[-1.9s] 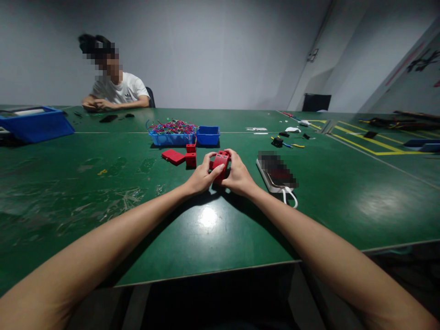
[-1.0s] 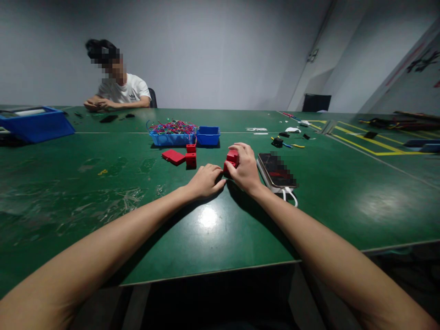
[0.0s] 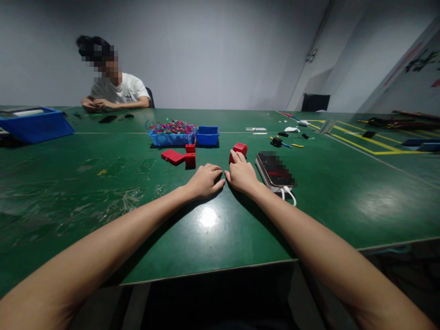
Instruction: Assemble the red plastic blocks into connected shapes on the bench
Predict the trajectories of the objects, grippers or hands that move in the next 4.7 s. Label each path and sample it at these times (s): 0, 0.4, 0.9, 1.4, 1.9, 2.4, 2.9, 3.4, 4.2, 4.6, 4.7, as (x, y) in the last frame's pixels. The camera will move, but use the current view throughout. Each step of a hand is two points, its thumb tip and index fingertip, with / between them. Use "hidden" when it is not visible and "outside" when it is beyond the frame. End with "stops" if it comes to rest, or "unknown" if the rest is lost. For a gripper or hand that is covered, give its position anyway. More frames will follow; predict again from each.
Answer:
red stepped block assembly: (239, 152) (248, 151) stops
red U-shaped block with holes: (190, 157) (190, 157) (190, 157) (190, 157) (190, 157) (190, 155) (193, 155) (222, 165) (220, 166) (228, 166) (227, 166)
left hand: (224, 181)/(223, 177) (224, 182)/(223, 177) (224, 182)/(223, 176) (224, 181)/(223, 177) (222, 180)/(223, 176) (205, 164)/(204, 156) (202, 167)/(201, 155) (222, 180)/(225, 168) (220, 177)/(219, 170) (222, 179)/(224, 173) (224, 179)/(223, 175)
right hand: (226, 172)/(230, 170) (228, 169)/(236, 161) (229, 168)/(233, 165) (230, 167)/(234, 164) (223, 175)/(221, 172) (220, 178)/(218, 174) (220, 178)/(217, 174) (228, 171)/(227, 169) (228, 165)/(225, 168) (225, 162)/(222, 163) (223, 162)/(221, 162)

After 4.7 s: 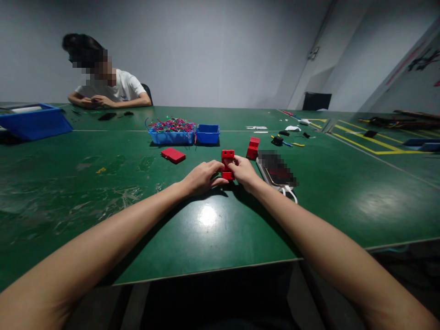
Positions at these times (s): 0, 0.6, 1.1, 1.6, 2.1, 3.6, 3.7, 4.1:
left hand: (225, 178)/(224, 174) (218, 166)/(220, 167) (216, 164)/(218, 168) (216, 163)/(217, 170) (215, 163)/(216, 169) (216, 164)/(217, 170) stops
right hand: (224, 161)/(222, 161) (221, 162)/(215, 155) stops

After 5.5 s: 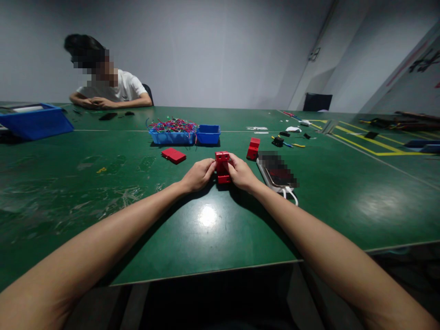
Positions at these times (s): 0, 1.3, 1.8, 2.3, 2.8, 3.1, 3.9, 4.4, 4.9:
red U-shaped block with holes: (223, 168) (220, 168) (216, 166) (215, 159) (225, 160) (224, 159) (225, 159) (226, 170) (223, 166)
left hand: (217, 163)/(218, 170) (219, 164)/(215, 146) (214, 159)/(214, 153) (211, 153)/(208, 146) (219, 165)/(215, 146) (218, 163)/(213, 145) (219, 164)/(214, 148) (226, 181)/(228, 158) (223, 173)/(221, 155)
right hand: (224, 163)/(218, 156) (219, 161)/(215, 154) (222, 154)/(215, 157) (217, 160)/(221, 152) (235, 144)/(231, 153) (234, 145)/(229, 155) (230, 150)/(228, 156) (225, 154)/(224, 162) (221, 158)/(222, 165)

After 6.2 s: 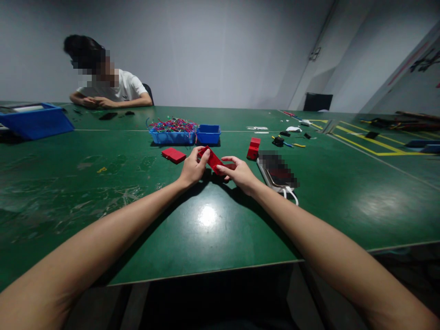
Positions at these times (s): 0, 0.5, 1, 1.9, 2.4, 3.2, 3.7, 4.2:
red U-shaped block with holes: (214, 162) (221, 156) (222, 159) (225, 154) (222, 153) (216, 156) (219, 156) (211, 162)
left hand: (210, 151)/(208, 150) (217, 160)/(211, 147) (217, 163)/(213, 151) (219, 163)/(213, 147) (212, 155)/(214, 150) (208, 150)/(207, 167) (215, 160)/(210, 168) (210, 154)/(206, 156)
right hand: (215, 165)/(220, 160) (229, 146)/(228, 158) unknown

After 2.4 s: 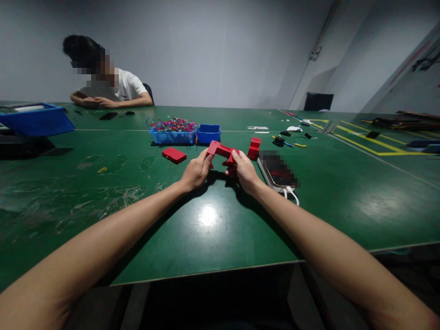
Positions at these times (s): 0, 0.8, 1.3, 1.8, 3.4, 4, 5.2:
red U-shaped block with holes: (223, 153) (217, 156) (220, 156) (212, 162) (222, 167) stops
left hand: (213, 155)/(214, 150) (208, 150)/(208, 167) (216, 160)/(211, 168) (211, 154)/(207, 156) (217, 165)/(216, 172) (219, 165)/(215, 175) (212, 159)/(210, 164)
right hand: (232, 149)/(228, 153) (217, 160)/(220, 150) (219, 158)/(225, 154) (217, 157)/(214, 159) unknown

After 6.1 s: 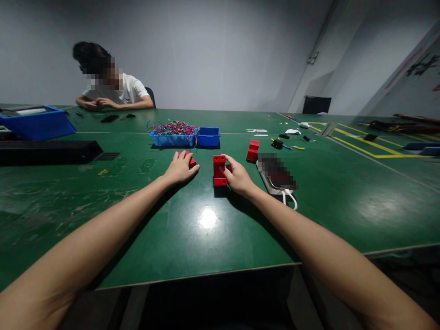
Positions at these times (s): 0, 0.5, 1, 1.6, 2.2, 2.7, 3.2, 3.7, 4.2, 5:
flat red plastic plate: (187, 162) (207, 170) (198, 165) (206, 167) (219, 169) (221, 168) (224, 166) (225, 166) (227, 165) (231, 166)
left hand: (199, 166)/(193, 156) (213, 176)/(211, 163) (207, 157)/(200, 170) (207, 150)/(206, 168) (212, 153)/(220, 163) (226, 182)/(221, 158) (223, 176)/(216, 157) stops
right hand: (220, 168)/(218, 155) (220, 169)/(214, 153) (219, 170)/(214, 153) (218, 173)/(213, 164) (214, 169)/(215, 168) (216, 168)/(216, 169) (225, 169)/(220, 168) (230, 168)/(228, 164) (231, 160)/(235, 156) (222, 166)/(229, 160)

